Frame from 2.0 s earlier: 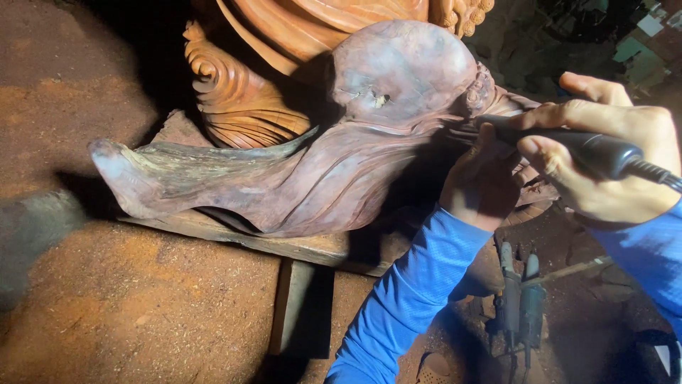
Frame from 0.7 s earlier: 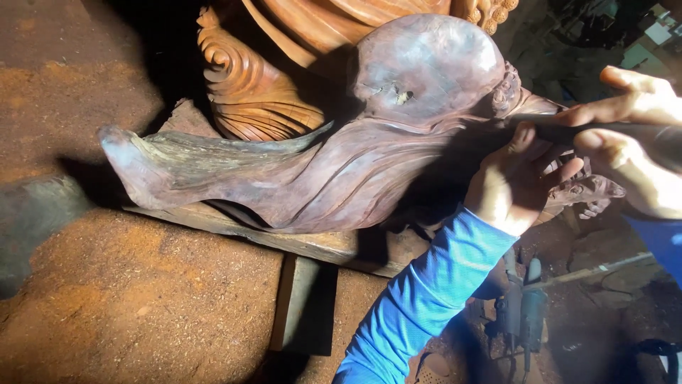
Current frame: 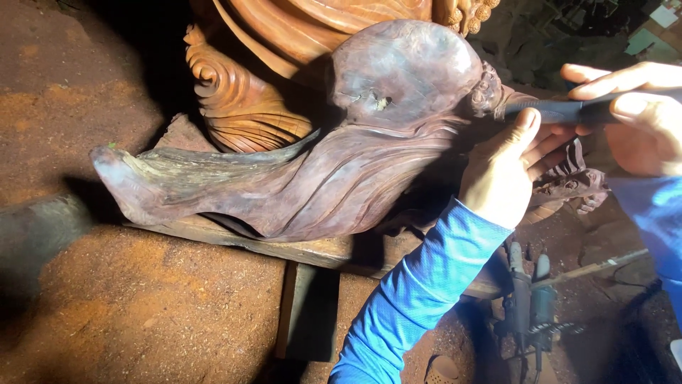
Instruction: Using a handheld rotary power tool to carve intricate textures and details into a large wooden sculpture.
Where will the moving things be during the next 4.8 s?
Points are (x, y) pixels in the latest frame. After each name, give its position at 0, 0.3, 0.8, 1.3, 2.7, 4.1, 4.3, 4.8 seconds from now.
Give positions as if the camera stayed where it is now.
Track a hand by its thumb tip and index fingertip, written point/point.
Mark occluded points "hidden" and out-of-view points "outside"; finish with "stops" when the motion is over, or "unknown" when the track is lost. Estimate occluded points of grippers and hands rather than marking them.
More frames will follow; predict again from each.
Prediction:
black rotary carving handpiece: (597, 111) (610, 109) (624, 348) (599, 336) (487, 303) (406, 265) (396, 285) (401, 298)
left hand: (529, 113)/(556, 123) (549, 115)/(574, 117) (602, 310)/(624, 308) (583, 303)/(591, 303) outside (398, 266)/(400, 257) (399, 284)/(398, 270) (405, 298)/(404, 288)
right hand: (617, 102)/(585, 94) (645, 118)/(603, 97) (618, 375)/(618, 333) outside/(536, 373) (481, 313)/(474, 309) (408, 280)/(398, 278) (380, 298)/(386, 303) (388, 315)/(389, 314)

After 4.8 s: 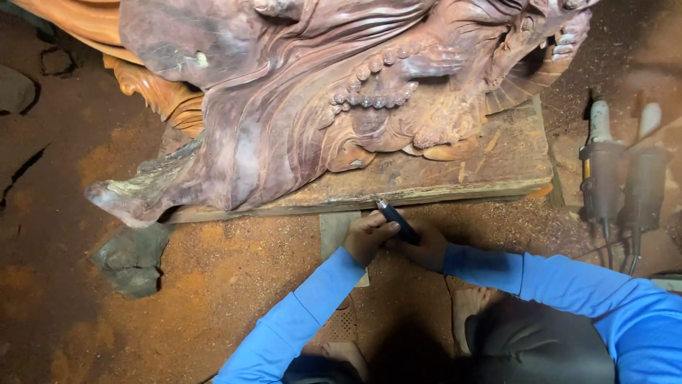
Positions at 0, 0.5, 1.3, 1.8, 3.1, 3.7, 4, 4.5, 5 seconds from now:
black rotary carving handpiece: (399, 223) (414, 200) (412, 154) (405, 160) (407, 163) stops
left hand: (398, 224)/(398, 214) (409, 195)/(409, 184) (405, 151)/(404, 147) (399, 153)/(395, 151) (400, 154)/(397, 155) (397, 155)/(394, 157) stops
right hand: (390, 242)/(394, 240) (416, 216)/(418, 180) (410, 170)/(421, 130) (403, 173)/(412, 137) (406, 178)/(411, 145) (405, 178)/(410, 147) stops

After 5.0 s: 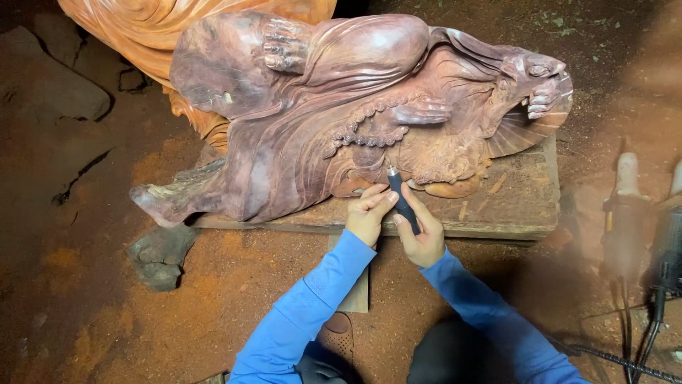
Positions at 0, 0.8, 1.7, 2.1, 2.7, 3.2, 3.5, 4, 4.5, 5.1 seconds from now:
black rotary carving handpiece: (403, 202) (406, 204) (414, 212) (415, 203) (414, 201) (413, 202) (417, 204) stops
left hand: (396, 193)/(393, 191) (399, 198)/(395, 194) (407, 207)/(407, 203) (405, 199)/(404, 189) (406, 195)/(403, 187) (407, 195)/(403, 189) (409, 198)/(406, 191) (412, 203)/(408, 195) (413, 205)/(412, 198) (407, 200)/(407, 196)
right hand: (399, 214)/(404, 186) (402, 214)/(406, 189) (412, 222)/(416, 197) (413, 214)/(413, 186) (408, 211)/(407, 184) (408, 212)/(406, 186) (411, 214)/(409, 188) (414, 218)/(412, 193) (416, 220)/(415, 197) (411, 218)/(408, 191)

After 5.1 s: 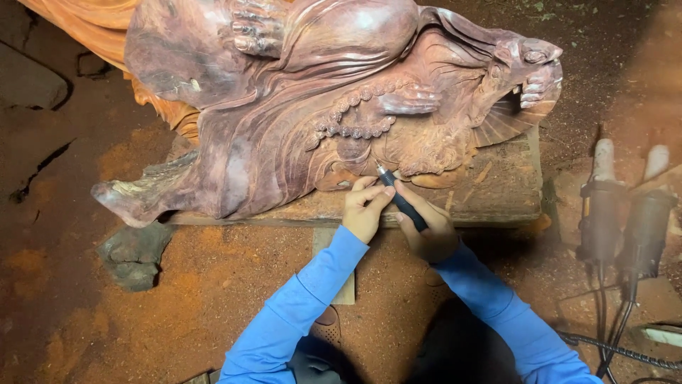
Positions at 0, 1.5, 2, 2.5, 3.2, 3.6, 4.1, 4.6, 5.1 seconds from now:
black rotary carving handpiece: (403, 199) (400, 207) (392, 210) (390, 211) (384, 212) (390, 213) stops
right hand: (398, 210)/(395, 183) (396, 221)/(400, 192) (388, 226)/(397, 196) (383, 227)/(396, 197) (377, 227)/(392, 195) (384, 228)/(398, 192) (397, 224)/(403, 191) (401, 223)/(406, 192) (393, 224)/(400, 193)

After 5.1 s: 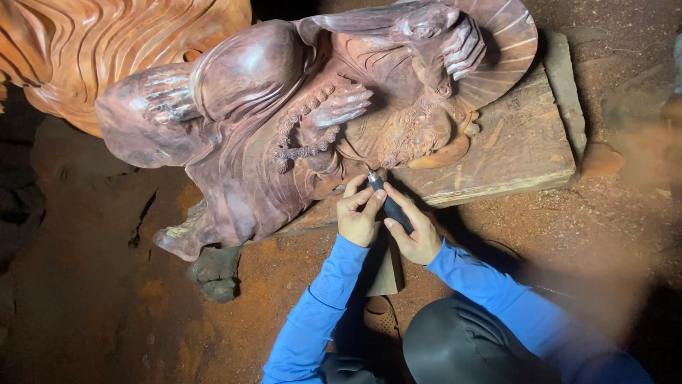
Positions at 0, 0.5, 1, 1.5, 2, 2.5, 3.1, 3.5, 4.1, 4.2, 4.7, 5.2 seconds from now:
right hand: (388, 218)/(386, 187) (377, 220)/(376, 187) (384, 221)/(385, 187) (378, 222)/(378, 187) (380, 223)/(380, 188) (379, 225)/(381, 189) (384, 223)/(387, 186) (388, 222)/(391, 184) (393, 224)/(396, 186) (391, 225)/(394, 187) (384, 226)/(388, 189) (377, 226)/(386, 187)

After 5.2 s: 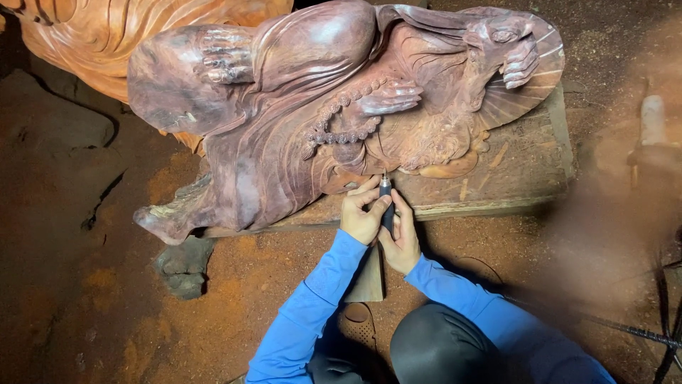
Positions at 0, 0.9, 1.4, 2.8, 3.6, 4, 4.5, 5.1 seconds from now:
black rotary carving handpiece: (387, 208) (375, 211) (366, 200) (361, 207) (375, 206) (385, 231) (362, 205) (351, 212)
left hand: (387, 198)/(388, 189) (369, 200)/(369, 191) (365, 186)/(366, 179) (364, 190)/(366, 195) (377, 196)/(379, 196) (382, 218)/(387, 220) (359, 186)/(366, 196) (342, 191)/(350, 201)
right hand: (381, 224)/(395, 188) (371, 224)/(364, 193) (362, 215)/(351, 185) (354, 221)/(347, 190) (367, 221)/(364, 192) (383, 246)/(379, 210) (358, 227)/(347, 184) (361, 224)/(351, 181)

